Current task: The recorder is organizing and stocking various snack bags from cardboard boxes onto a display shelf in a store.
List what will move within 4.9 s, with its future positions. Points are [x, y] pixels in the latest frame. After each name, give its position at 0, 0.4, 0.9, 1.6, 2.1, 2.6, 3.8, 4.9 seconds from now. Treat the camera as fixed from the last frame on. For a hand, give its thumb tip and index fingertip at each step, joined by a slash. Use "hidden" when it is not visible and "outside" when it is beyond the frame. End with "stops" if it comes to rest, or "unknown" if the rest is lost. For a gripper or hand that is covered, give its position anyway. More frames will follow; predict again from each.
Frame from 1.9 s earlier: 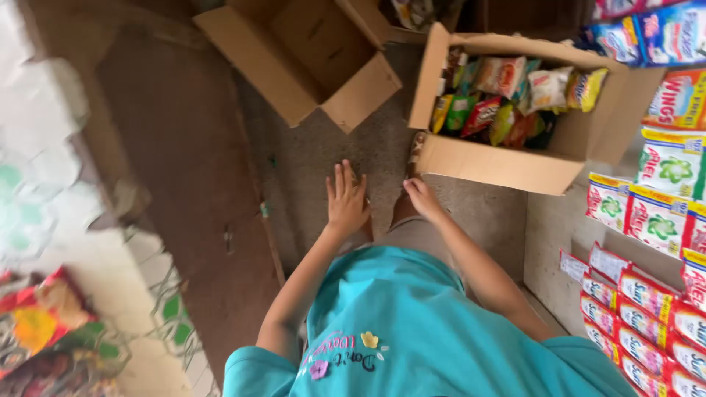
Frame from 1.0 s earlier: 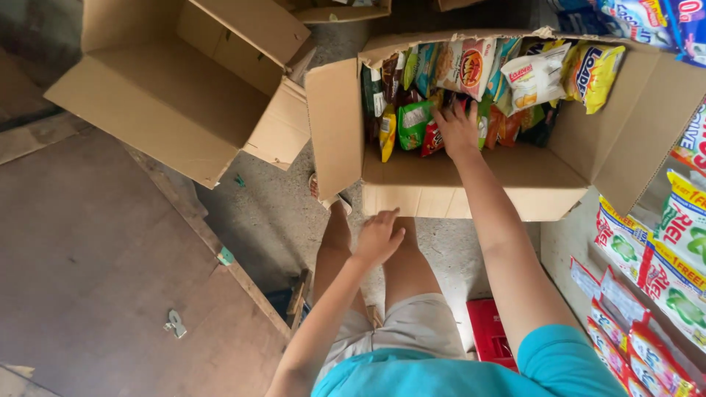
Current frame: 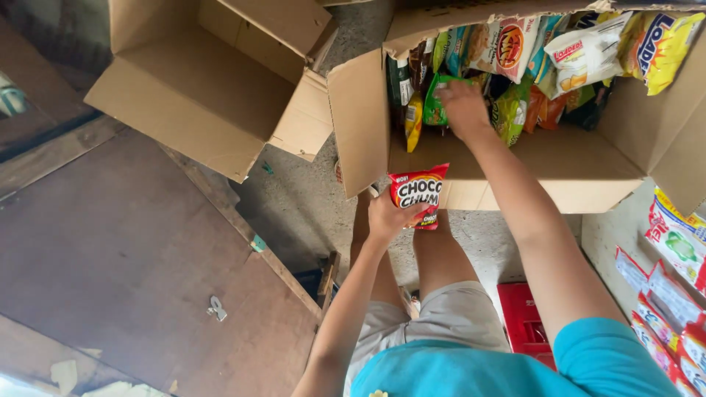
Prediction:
red Choco Chum snack bag: [418, 196] [410, 196] [412, 198] [425, 226] [389, 217] [317, 304] outside outside
yellow Cheez-It snack bag: [414, 121] [414, 121] [413, 114] [414, 183] [366, 175] [262, 277] outside outside
left hand: [426, 205]/[407, 190] [419, 211]/[401, 197] [421, 212]/[400, 194] [417, 232]/[408, 208] [398, 221]/[381, 204] [270, 287]/[287, 270] outside outside
right hand: [453, 111]/[444, 92] [442, 129]/[436, 116] [418, 121]/[406, 111] [427, 196]/[443, 189] [408, 203]/[415, 184] [361, 275]/[348, 244] outside outside

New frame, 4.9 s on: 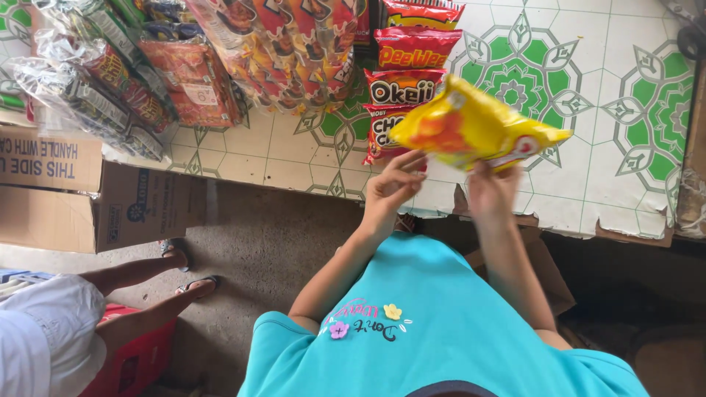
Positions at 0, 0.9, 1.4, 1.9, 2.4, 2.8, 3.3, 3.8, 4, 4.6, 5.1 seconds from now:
yellow Cheez-It snack bag: [474, 128] [408, 149] [521, 33] outside outside outside outside hidden hidden hidden hidden
left hand: [419, 186]/[420, 184] [421, 182]/[369, 154] [427, 173]/[412, 137] [417, 168]/[411, 139] [417, 164]/[412, 137] [419, 160]/[413, 133] [419, 178]/[419, 152] [420, 207]/[431, 188] [418, 242]/[432, 229] [394, 382]/[418, 390] outside
right hand: [478, 161]/[491, 131] [419, 163]/[431, 152] [551, 50]/[553, 44] outside outside outside outside [482, 252]/[493, 238] [460, 326]/[471, 325] [365, 396]/outside outside

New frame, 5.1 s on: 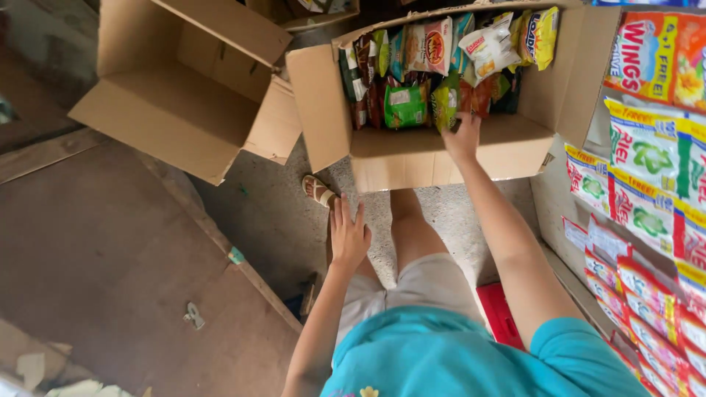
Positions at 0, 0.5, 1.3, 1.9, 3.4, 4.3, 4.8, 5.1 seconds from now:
green Onion Rings snack bag: [446, 105] [437, 109] [391, 143] [401, 139] [411, 131] [160, 351] outside outside
cream Oishi Cracklings bag: [429, 46] [429, 46] [429, 46] [434, 69] [383, 115] [125, 314] outside outside
yellow Moby snack bag: hidden hidden [508, 1] [508, 1] [450, 78] [202, 247] outside outside
yellow Loaded snack bag: [538, 36] [538, 36] [538, 36] [538, 36] hidden [133, 294] outside outside
left hand: [367, 226]/[361, 200] [408, 194]/[406, 176] [394, 149]/[380, 149] [401, 147]/[388, 143] [383, 150]/[382, 135] [171, 375]/[158, 363] outside outside
right hand: [443, 130]/[460, 112] [436, 105]/[448, 99] [466, 79]/[477, 76] [446, 85]/[449, 79] [465, 99]/[472, 102] [195, 263]/[226, 247] outside outside

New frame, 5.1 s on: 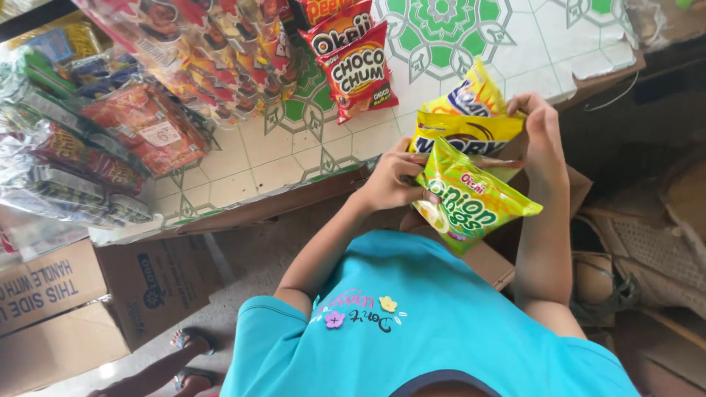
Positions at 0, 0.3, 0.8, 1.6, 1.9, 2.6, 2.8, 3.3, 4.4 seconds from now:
green Onion Rings snack bag: [469, 198] [469, 120] [481, 37] outside outside outside outside [490, 32] [534, 27]
cream Oishi Cracklings bag: [499, 168] [489, 75] outside outside outside outside outside outside [551, 33]
yellow Moby snack bag: [466, 137] [455, 45] outside outside outside outside outside outside hidden
yellow Loaded snack bag: [472, 96] [536, 11] outside outside outside outside hidden hidden hidden
empty open cardboard box: [496, 248] [496, 248] hidden hidden hidden hidden hidden hidden [518, 206]
left hand: [433, 206]/[429, 183] [441, 130]/[432, 109] [456, 54]/[448, 31] [459, 20]/outside [456, 4]/outside [459, 3]/outside [455, 7]/outside [474, 46]/[469, 34] [537, 139]/[557, 102]
right hand: [536, 110]/[514, 115] [533, 46]/[556, 6] outside outside outside outside outside [552, 18]/[548, 12] [462, 248]/[462, 248]

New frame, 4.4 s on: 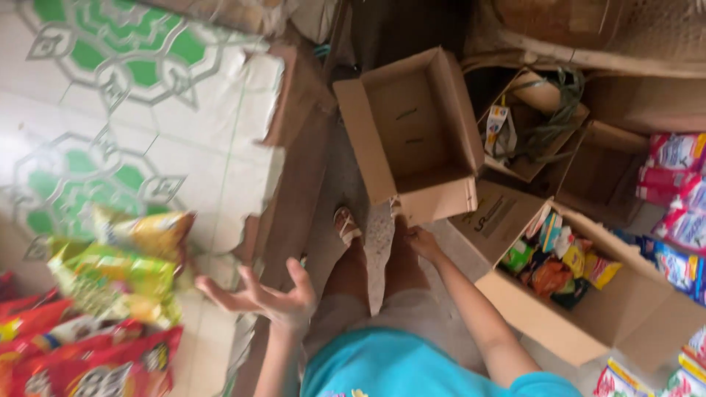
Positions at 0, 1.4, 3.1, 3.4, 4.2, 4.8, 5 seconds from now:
empty open cardboard box: [410, 135] [456, 161] hidden outside hidden hidden hidden
left hand: [289, 260]/[241, 266] [427, 212]/[436, 183] [483, 170]/[480, 167] [492, 125]/[488, 124] [476, 169]/[472, 155] [143, 361]/[83, 386] [115, 318]/[102, 315]
right hand: [405, 238]/[407, 231] [491, 233]/[485, 228] unknown

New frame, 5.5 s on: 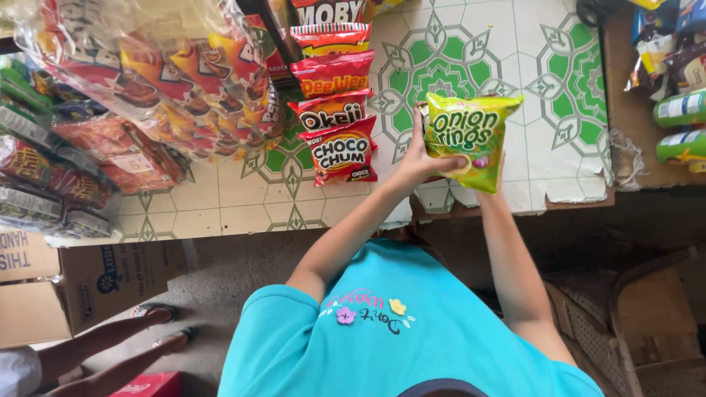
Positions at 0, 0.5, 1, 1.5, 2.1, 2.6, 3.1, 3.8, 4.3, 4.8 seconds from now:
green Onion Rings snack bag: [468, 138] [461, 116] [467, 109] [472, 123] [567, 165] [524, 320] outside outside hidden hidden
cream Oishi Cracklings bag: [425, 116] [533, 89] [513, 109] [489, 151] [603, 200] [493, 330] outside outside outside outside
left hand: [460, 161]/[416, 109] [460, 141]/[454, 127] [475, 149]/[447, 97] [482, 152]/[462, 119] [449, 208]/[452, 169] [478, 340]/[511, 301] outside outside outside/[427, 383] outside
right hand: [481, 137]/[476, 127] [548, 81]/[542, 79] [543, 100]/[530, 97] [500, 154]/[494, 129] [630, 215]/[619, 188] [493, 342]/[502, 337] outside outside outside outside

